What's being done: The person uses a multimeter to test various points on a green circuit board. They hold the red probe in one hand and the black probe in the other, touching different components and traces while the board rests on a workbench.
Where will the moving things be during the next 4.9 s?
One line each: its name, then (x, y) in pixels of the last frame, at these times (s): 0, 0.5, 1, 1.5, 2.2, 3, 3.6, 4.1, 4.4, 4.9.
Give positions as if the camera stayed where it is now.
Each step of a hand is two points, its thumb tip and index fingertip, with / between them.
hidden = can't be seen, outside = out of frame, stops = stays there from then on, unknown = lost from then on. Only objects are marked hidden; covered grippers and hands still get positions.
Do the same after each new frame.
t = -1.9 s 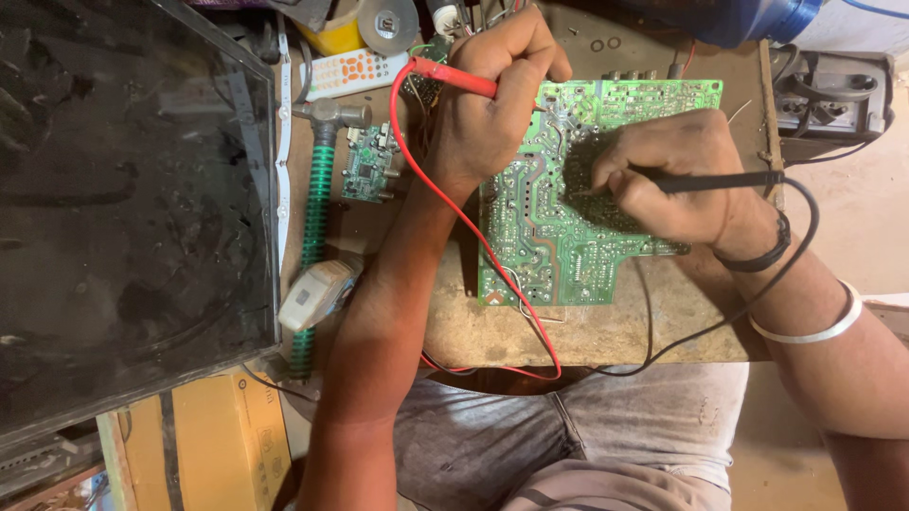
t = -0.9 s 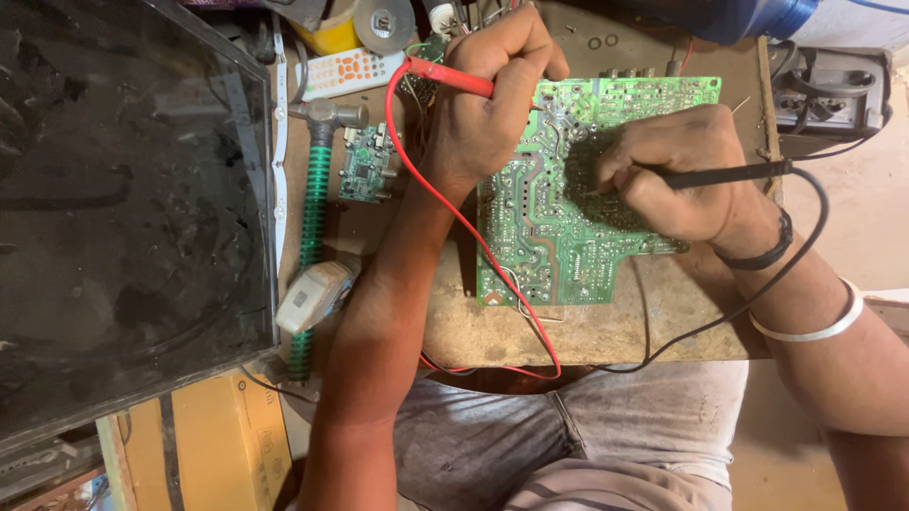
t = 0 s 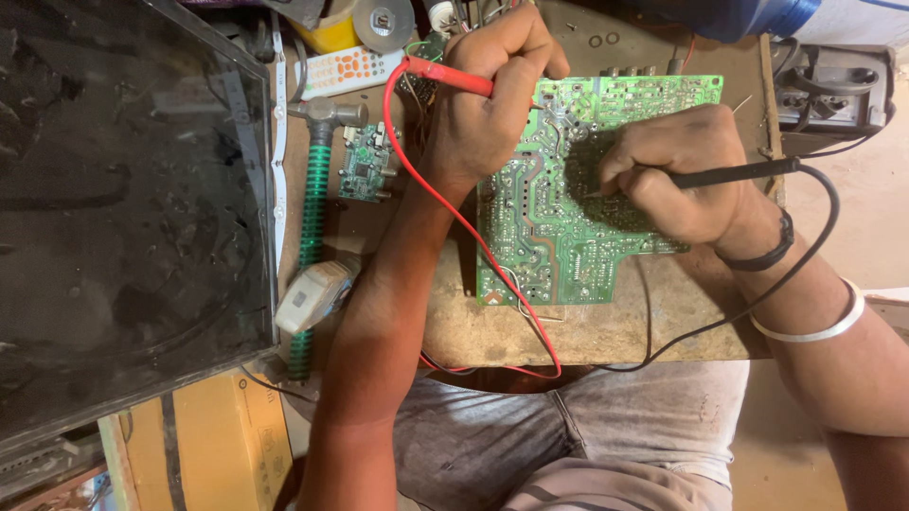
black multimeter probe: (702, 177) (713, 186) (791, 155) (718, 134) (714, 140) (702, 125) (684, 131) (651, 160) (646, 155) (648, 153)
right hand: (637, 172)/(621, 183) (642, 175)/(628, 182) (738, 96)/(689, 121) (661, 103)/(634, 116) (655, 116)/(631, 136) (630, 102)/(645, 87) (618, 115)/(633, 95) (587, 135)/(607, 114) (590, 140)/(603, 108) (591, 136)/(603, 105)

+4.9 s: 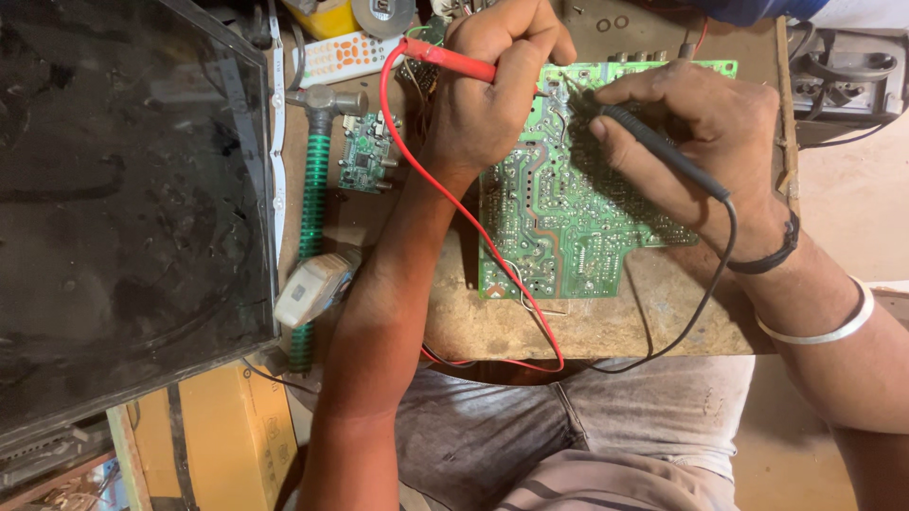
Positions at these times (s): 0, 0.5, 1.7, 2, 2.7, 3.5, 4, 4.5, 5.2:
black multimeter probe: (656, 143) (663, 141) (720, 133) (752, 113) (750, 112) stops
left hand: (541, 35)/(549, 58) (541, 34)/(549, 58) (533, 42)/(532, 66) stops
right hand: (597, 125)/(610, 92) (612, 127)/(625, 102) (649, 119)/(652, 117) (688, 95)/(675, 102) (685, 92)/(653, 96) (696, 68)/(665, 75) (702, 64)/(668, 79) (701, 63)/(666, 71) (700, 62)/(666, 66)

